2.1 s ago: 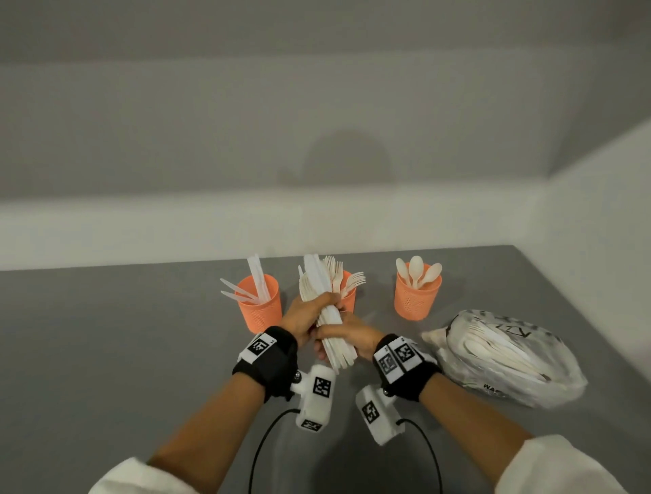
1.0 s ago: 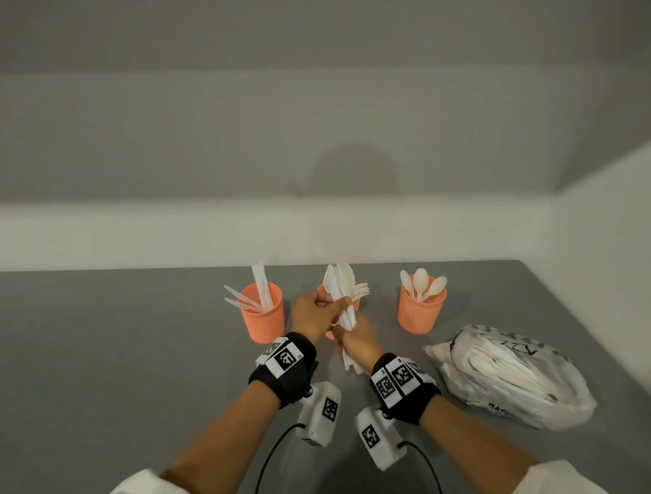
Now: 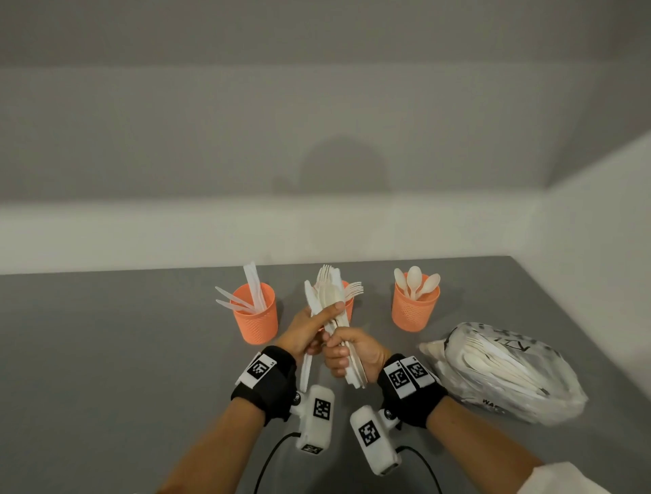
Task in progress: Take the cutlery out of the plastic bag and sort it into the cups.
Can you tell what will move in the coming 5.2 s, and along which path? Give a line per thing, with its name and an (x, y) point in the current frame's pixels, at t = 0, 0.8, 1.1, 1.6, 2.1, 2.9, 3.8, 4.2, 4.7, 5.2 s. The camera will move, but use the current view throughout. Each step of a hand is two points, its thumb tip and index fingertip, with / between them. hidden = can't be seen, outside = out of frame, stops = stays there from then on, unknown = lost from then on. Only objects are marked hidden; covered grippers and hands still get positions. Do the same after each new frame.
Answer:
bunch of mixed white plastic cutlery: (342, 328) (356, 312) (347, 313) (357, 315) (345, 329) (356, 316) (345, 317) (358, 313) (363, 308) (338, 322)
bunch of white plastic knives: (310, 334) (295, 323) (307, 318) (294, 314) (312, 320) (305, 325) (299, 310) (230, 253) (254, 282) (260, 292)
left hand: (342, 304)/(331, 325) (313, 294)/(313, 306) (338, 300)/(334, 304) (298, 284)/(301, 298) (343, 298)/(351, 313) (310, 298)/(323, 309) (305, 293)/(315, 306) (245, 234)/(244, 260) (264, 270)/(260, 270) (344, 303)/(346, 304)
right hand: (327, 344)/(328, 339) (332, 310)/(335, 313) (325, 317)/(324, 312) (333, 315)/(339, 323) (328, 337)/(342, 341) (344, 300)/(340, 314) (328, 310)/(321, 318) (340, 303)/(339, 310) (349, 299)/(343, 308) (316, 322)/(325, 333)

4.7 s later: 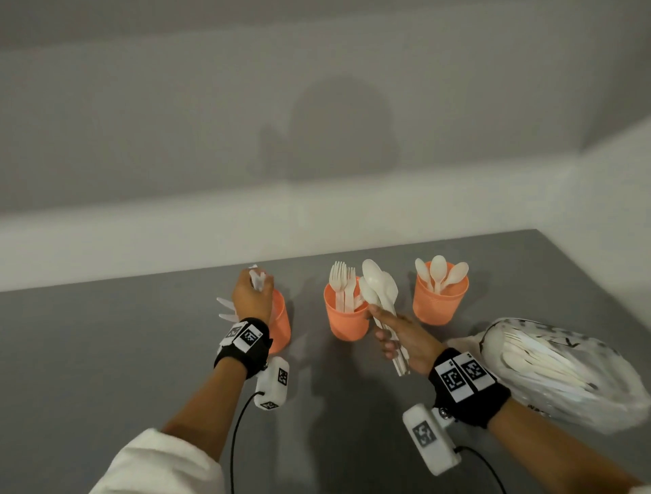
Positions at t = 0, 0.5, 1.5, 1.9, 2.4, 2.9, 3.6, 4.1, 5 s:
bunch of mixed white plastic cutlery: (387, 315) (361, 336) (374, 332) (375, 332) (381, 330) (379, 329) (391, 328) (378, 327) (381, 320)
bunch of white plastic forks: hidden hidden hidden hidden (337, 347) (333, 339) (328, 336) (330, 328) (322, 328)
left hand: (268, 274)/(264, 275) (367, 316)/(367, 312) (357, 314)/(357, 321) (349, 312)/(358, 321) (353, 319)/(354, 332) (344, 317)/(355, 315) (344, 299)/(348, 322) (347, 309)/(353, 314) (334, 303)/(347, 311)
right hand: (370, 304)/(364, 315) (335, 337)/(347, 351) (361, 306)/(345, 330) (361, 310)/(352, 332) (360, 320)/(353, 335) (365, 317)/(352, 330) (376, 308)/(353, 320) (362, 315)/(353, 342) (362, 320)/(361, 330)

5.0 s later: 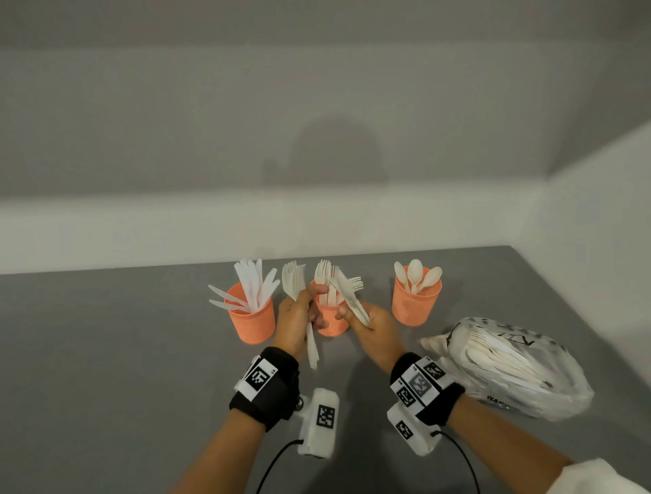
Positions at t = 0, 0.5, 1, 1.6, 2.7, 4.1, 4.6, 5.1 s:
bunch of mixed white plastic cutlery: (357, 308) (391, 298) (440, 249) (412, 277) hidden hidden hidden hidden
bunch of white plastic forks: (303, 311) (301, 304) (301, 258) (331, 283) (326, 288) stops
bunch of mixed white plastic cutlery: hidden hidden hidden hidden (482, 351) (490, 350) (499, 353) (512, 307)
printed plastic bag: (513, 367) (513, 367) (513, 367) (513, 367) (505, 372) (512, 369) (524, 376) (524, 381)
left hand: (316, 290)/(327, 297) (320, 277)/(316, 295) (309, 233)/(318, 260) (337, 273)/(335, 268) (471, 358)/(468, 337) (456, 346)/(459, 331) (468, 351)/(468, 335) (451, 312)/(461, 321)
right hand: (341, 308)/(339, 315) (369, 287)/(376, 295) (428, 233)/(425, 252) (418, 262)/(413, 249) (497, 384)/(499, 334) (496, 370)/(495, 353) (504, 372)/(495, 340) (489, 300)/(490, 288)

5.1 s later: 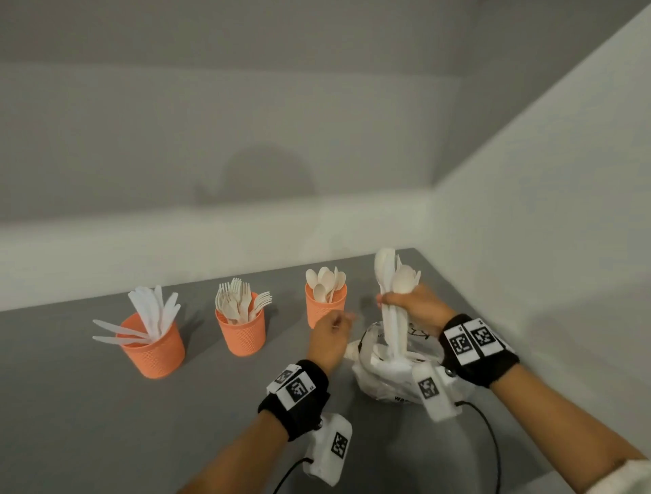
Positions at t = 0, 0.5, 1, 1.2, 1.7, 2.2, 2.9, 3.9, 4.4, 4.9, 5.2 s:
bunch of mixed white plastic cutlery: (395, 303) (263, 330) (244, 332) (243, 330) (251, 319) (240, 329) (251, 323) (243, 332) (214, 348) (235, 335) (230, 338)
bunch of white plastic knives: hidden hidden hidden hidden hidden hidden (161, 302) (158, 296) (183, 333) (167, 342) (187, 340)
left hand: (347, 314)/(355, 321) (263, 352)/(269, 357) (225, 364)/(248, 386) (215, 348)/(253, 365) (220, 337)/(249, 363) (225, 321)/(221, 328) (179, 288)/(179, 298) (166, 274)/(174, 279) (219, 311)/(214, 327) (189, 309)/(184, 324) (217, 318)/(217, 327)
right hand: (376, 298)/(377, 287) (235, 332)/(249, 316) (221, 342)/(225, 341) (223, 346)/(225, 344) (235, 339)/(234, 328) (225, 349)/(223, 337) (238, 342)/(241, 325) (228, 345)/(225, 339) (193, 364)/(189, 372) (212, 331)/(209, 330) (211, 336)/(204, 336)

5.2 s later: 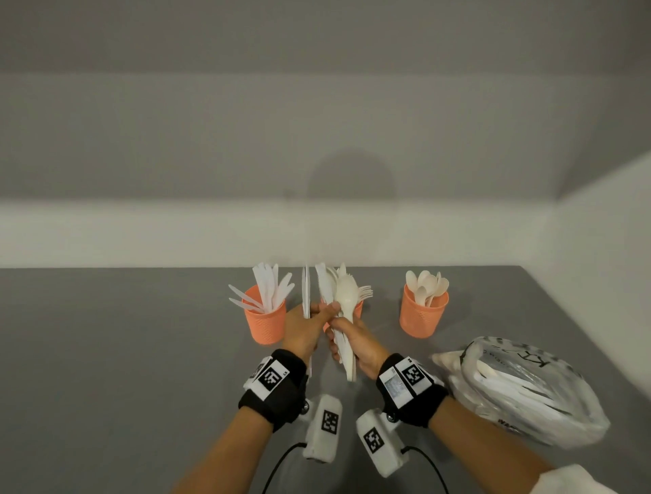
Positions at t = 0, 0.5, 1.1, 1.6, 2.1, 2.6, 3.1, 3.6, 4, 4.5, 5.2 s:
bunch of mixed white plastic cutlery: (344, 322) (349, 320) (351, 321) (359, 312) (353, 314) (356, 313) (351, 315) (358, 318) (368, 319) (359, 330) (354, 316)
bunch of white plastic knives: (307, 316) (310, 315) (268, 304) (254, 266) (265, 286) stops
bunch of white plastic forks: hidden hidden hidden hidden hidden hidden hidden hidden hidden (324, 318) (327, 289)
left hand: (336, 301)/(334, 309) (334, 300)/(333, 307) (279, 281)/(278, 296) (266, 251)/(266, 266) (266, 268)/(268, 269) (264, 260)/(245, 253) (332, 289)/(327, 288) (346, 285)/(332, 295) (340, 295)/(339, 294) (354, 297)/(349, 310) (367, 284)/(343, 288)
right hand: (327, 317)/(320, 315) (333, 312)/(338, 301) (332, 314)/(337, 317) (339, 301)/(341, 313) (334, 303)/(334, 312) (336, 303)/(336, 313) (336, 304)/(332, 312) (346, 314)/(340, 320) (356, 315)/(344, 315) (334, 322)/(331, 324) (340, 318)/(339, 310)

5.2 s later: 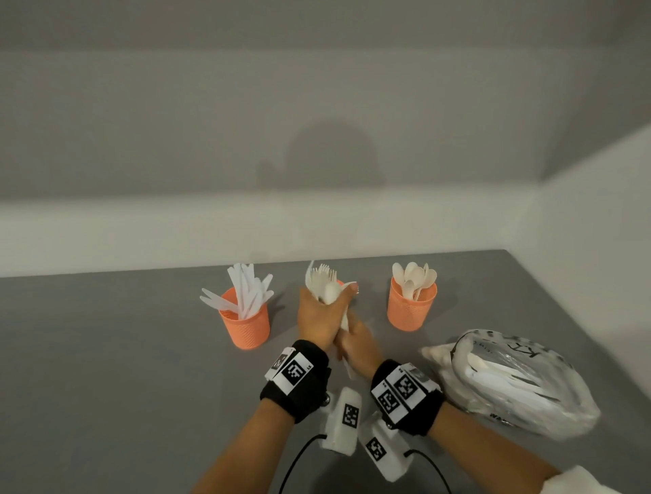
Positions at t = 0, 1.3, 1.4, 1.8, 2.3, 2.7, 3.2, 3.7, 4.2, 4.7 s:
bunch of mixed white plastic cutlery: (340, 318) (358, 320) (357, 319) (358, 319) (360, 323) (365, 325) (345, 320) (349, 329) (357, 317) (358, 312)
bunch of white plastic forks: (310, 290) (298, 303) (309, 307) (318, 307) (315, 316) (307, 321) (320, 313) (316, 316) (312, 313) (316, 308)
left hand: (353, 283)/(328, 288) (321, 301)/(319, 301) (333, 302)/(331, 307) (333, 304)/(333, 302) (329, 299)/(340, 305) (319, 294)/(327, 310) (355, 303)/(346, 302) (351, 303)/(344, 318) (335, 310)/(337, 314) (337, 303)/(340, 312)
right hand: (326, 321)/(323, 312) (339, 324)/(335, 323) (339, 325)/(333, 318) (342, 308)/(333, 312) (341, 310)/(329, 312) (349, 319)/(349, 324) (340, 327)/(350, 308) (327, 339)/(319, 341) (342, 320)/(335, 329) (342, 313)/(331, 320)

